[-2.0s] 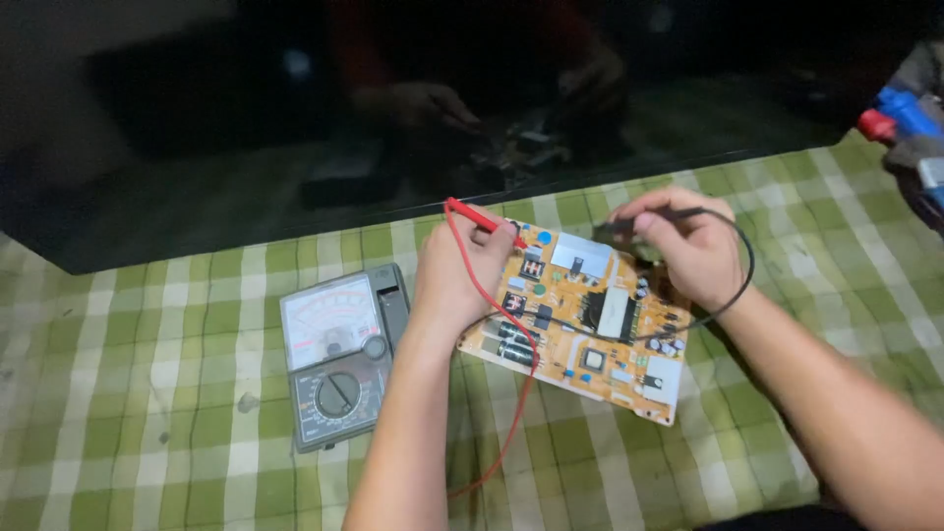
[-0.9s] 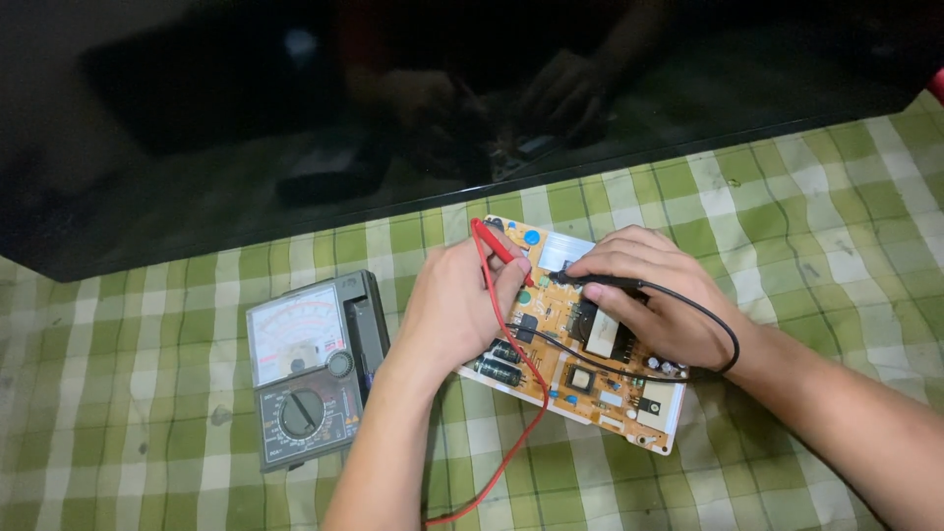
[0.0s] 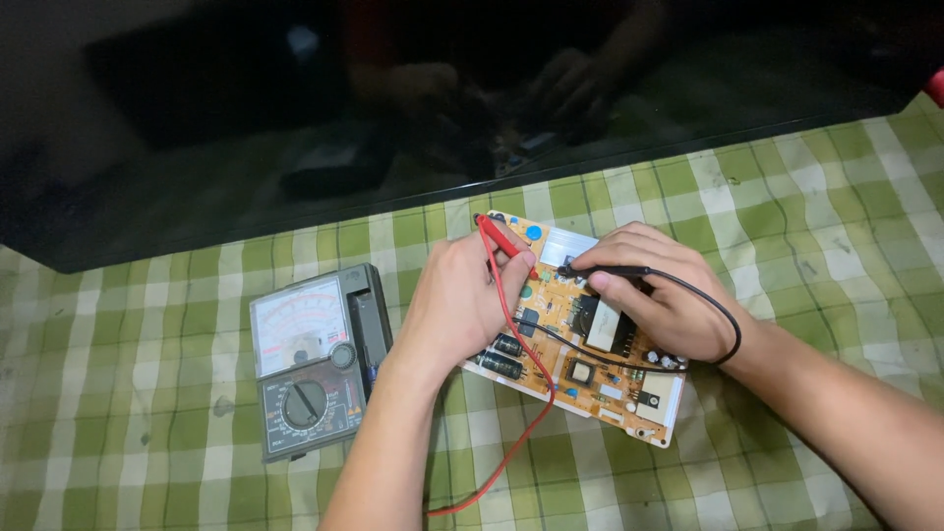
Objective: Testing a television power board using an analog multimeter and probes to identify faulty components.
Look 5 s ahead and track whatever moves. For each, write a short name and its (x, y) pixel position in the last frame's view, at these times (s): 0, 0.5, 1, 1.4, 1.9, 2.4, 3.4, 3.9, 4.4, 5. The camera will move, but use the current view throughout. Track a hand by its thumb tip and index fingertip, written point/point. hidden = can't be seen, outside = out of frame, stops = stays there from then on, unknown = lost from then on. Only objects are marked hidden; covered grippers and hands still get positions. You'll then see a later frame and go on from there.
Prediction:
red multimeter probe: (507, 246) (515, 249) (516, 250) (515, 253) (517, 254) (517, 257) stops
black multimeter probe: (602, 271) (599, 276) (609, 278) (606, 281) (602, 284) (595, 301) (605, 318) (603, 316) stops
left hand: (522, 263)/(527, 265) (523, 269)/(533, 267) (528, 269)/(535, 270) (526, 269)/(533, 270) (527, 269)/(528, 277) (531, 280)/(527, 300) (532, 293)/(526, 313) stops
right hand: (592, 274)/(577, 268) (588, 276)/(571, 270) (593, 281)/(579, 277) (592, 282)/(579, 283) (589, 286)/(576, 286) (581, 304)/(568, 299) (589, 321)/(577, 326) (582, 319)/(573, 322) stops

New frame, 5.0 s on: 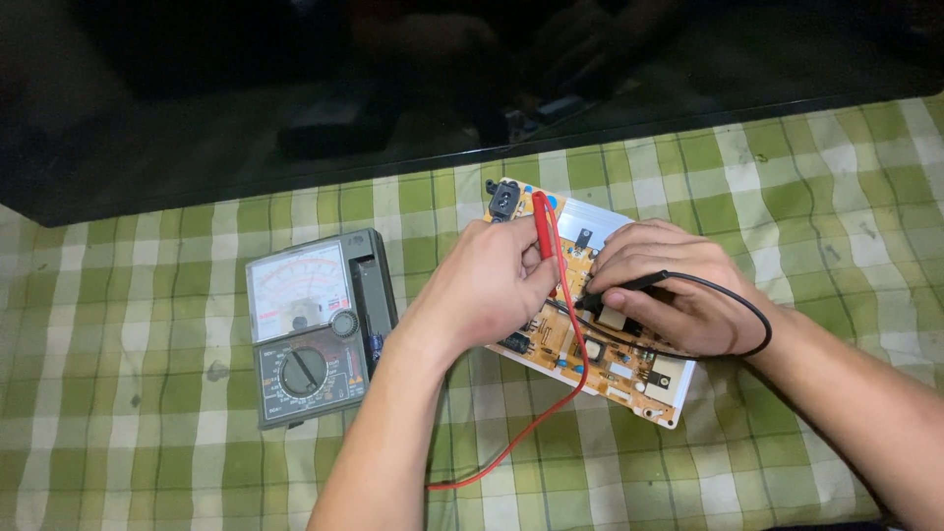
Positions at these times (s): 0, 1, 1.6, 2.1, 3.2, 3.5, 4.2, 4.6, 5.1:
red multimeter probe: (544, 229) (544, 229) (545, 229) (546, 230) (602, 281) (602, 283) (605, 291) stops
black multimeter probe: (621, 289) (622, 289) (623, 288) (623, 291) (647, 310) stops
left hand: (547, 259)/(541, 281) (548, 261)/(545, 279) (549, 260)/(541, 281) (551, 263)/(543, 283) (615, 309)/(612, 322) (617, 303)/(619, 318) (614, 313)/(612, 326) (617, 319)/(611, 330) (616, 318)/(597, 324)
right hand: (604, 291)/(593, 290) (605, 290)/(591, 291) (606, 290)/(594, 293) (607, 291)/(594, 295) (626, 306)/(656, 322) (631, 315)/(648, 333) (635, 311)/(664, 335) (634, 309)/(670, 332) (632, 318)/(633, 329)

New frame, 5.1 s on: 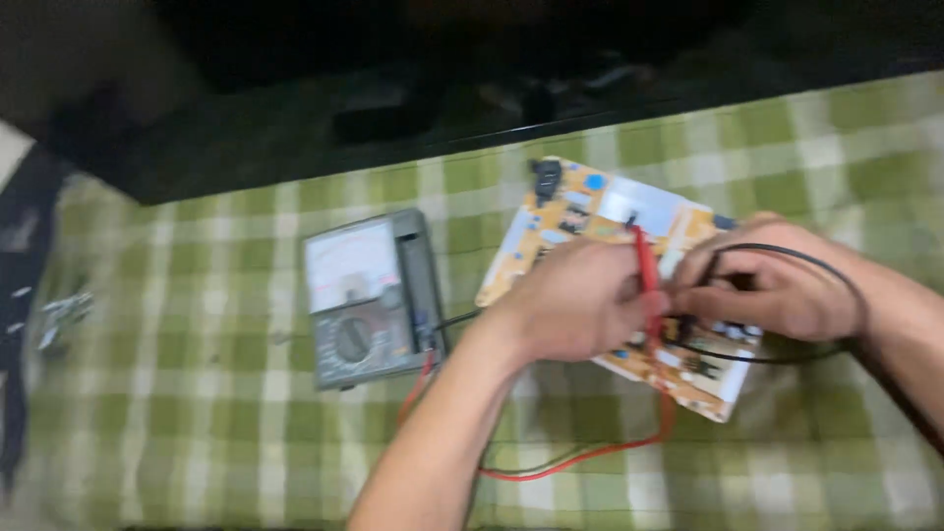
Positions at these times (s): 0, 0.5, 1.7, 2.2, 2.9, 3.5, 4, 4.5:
red multimeter probe: (647, 277) (643, 277) (653, 296) (656, 294) (655, 294) (647, 295) (691, 280) (691, 268)
black multimeter probe: (698, 292) (697, 282) (704, 271) (710, 270) (704, 270) (729, 238) (779, 205) (774, 218)
left hand: (661, 300)/(641, 306) (663, 301)/(646, 309) (669, 317)/(673, 327) (669, 321)/(673, 331) (670, 328)/(685, 328) (663, 322)/(663, 329) (712, 293)/(734, 282) (710, 277)/(731, 267)
right hand: (681, 301)/(683, 313) (677, 293)/(692, 309) (694, 294)/(684, 306) (694, 296)/(682, 309) (682, 299)/(683, 309) (711, 253)/(704, 264) (757, 211)/(753, 224) (751, 220)/(753, 237)

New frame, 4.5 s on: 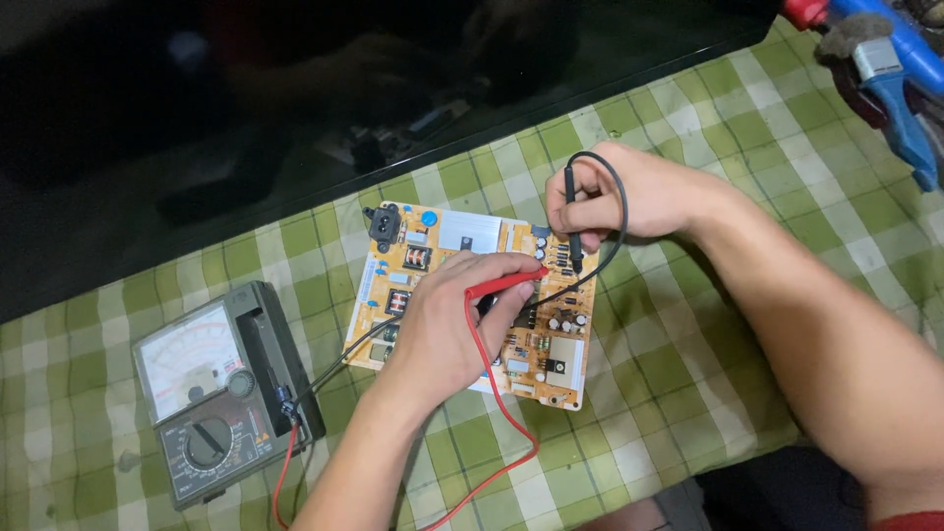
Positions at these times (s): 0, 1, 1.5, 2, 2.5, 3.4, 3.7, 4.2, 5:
black multimeter probe: (572, 220) (572, 209) (568, 208) (580, 205) (574, 200) (576, 205) (577, 203) (576, 199) (575, 196)
right hand: (556, 225)/(562, 239) (553, 214)/(562, 229) (550, 217)/(558, 229) (558, 206)/(570, 216) (557, 210)/(566, 224) (553, 209)/(563, 223) (556, 207)/(562, 218) (561, 206)/(560, 217) (559, 201)/(562, 210)

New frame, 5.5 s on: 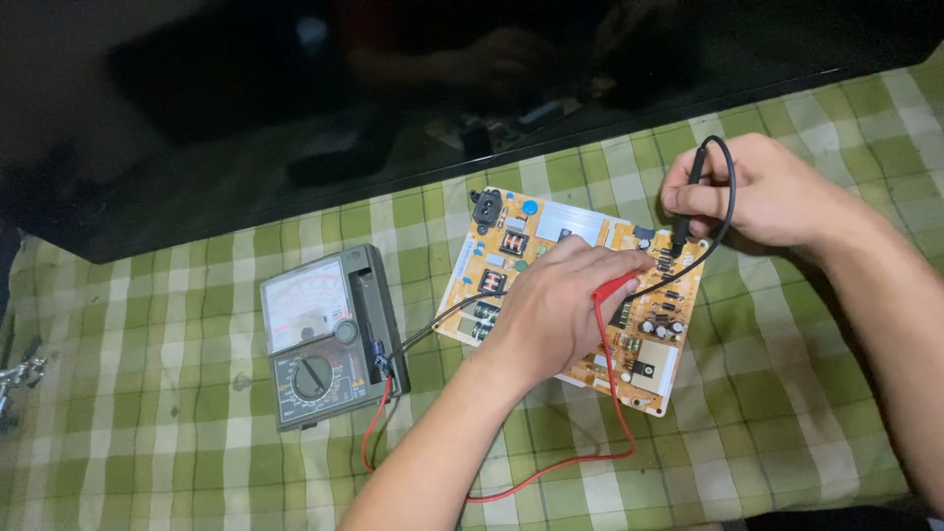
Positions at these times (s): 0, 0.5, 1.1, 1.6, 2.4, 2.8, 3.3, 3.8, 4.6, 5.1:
red multimeter probe: (618, 282) (617, 283) (642, 309) (670, 320) (673, 322) (672, 320) (666, 326) (669, 324) (660, 321) (661, 320)
left hand: (634, 285)/(648, 265) (644, 286)/(656, 270) (661, 300)/(674, 284) (649, 317)/(688, 281) (658, 307)/(680, 294) (655, 305)/(679, 295) (649, 322)/(687, 292) (658, 313)/(677, 298) (638, 335)/(679, 281) (640, 317)/(676, 275)

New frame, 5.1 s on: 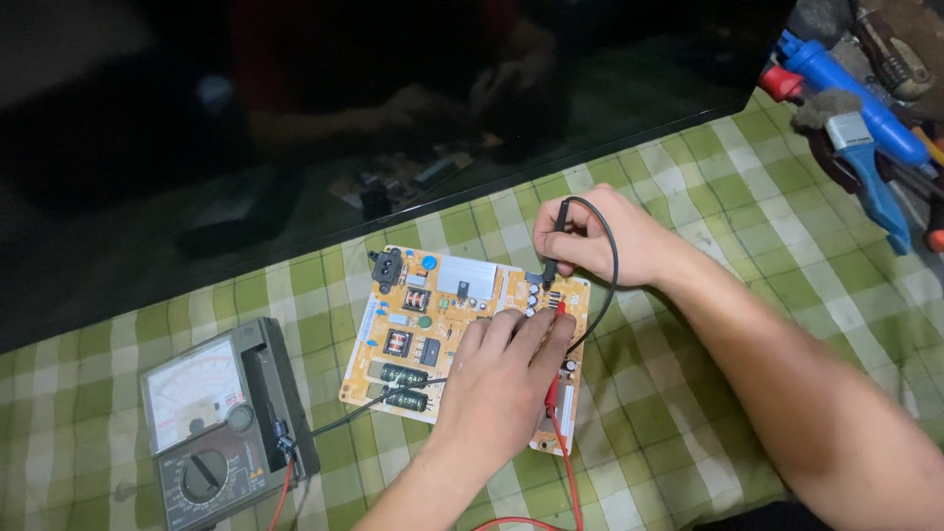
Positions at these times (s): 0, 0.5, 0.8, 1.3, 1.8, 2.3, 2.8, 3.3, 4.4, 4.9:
red multimeter probe: (556, 361) (558, 361) (557, 360) (555, 361) (556, 355) (411, 282) (372, 271) (349, 259) (386, 256) (411, 263)
black multimeter probe: (556, 243) (555, 245) (555, 244) (558, 245) (568, 236) (571, 219) (555, 228) (553, 230) (503, 283) (487, 298)
left hand: (538, 359)/(562, 318) (538, 362)/(562, 317) (542, 358)/(562, 317) (548, 360)/(565, 321) (551, 362)/(556, 329) (428, 278)/(440, 247) (387, 264)/(402, 241) (357, 258)/(382, 238) (404, 255)/(414, 276) (431, 267)/(425, 281)
right hand: (545, 246)/(546, 258) (542, 245)/(545, 259) (539, 244)/(545, 259) (545, 244)/(546, 259) (549, 235)/(550, 241) (554, 229)/(560, 237) (519, 231)/(515, 237) (525, 236)/(522, 240) (489, 285)/(474, 278) (463, 305)/(457, 303)

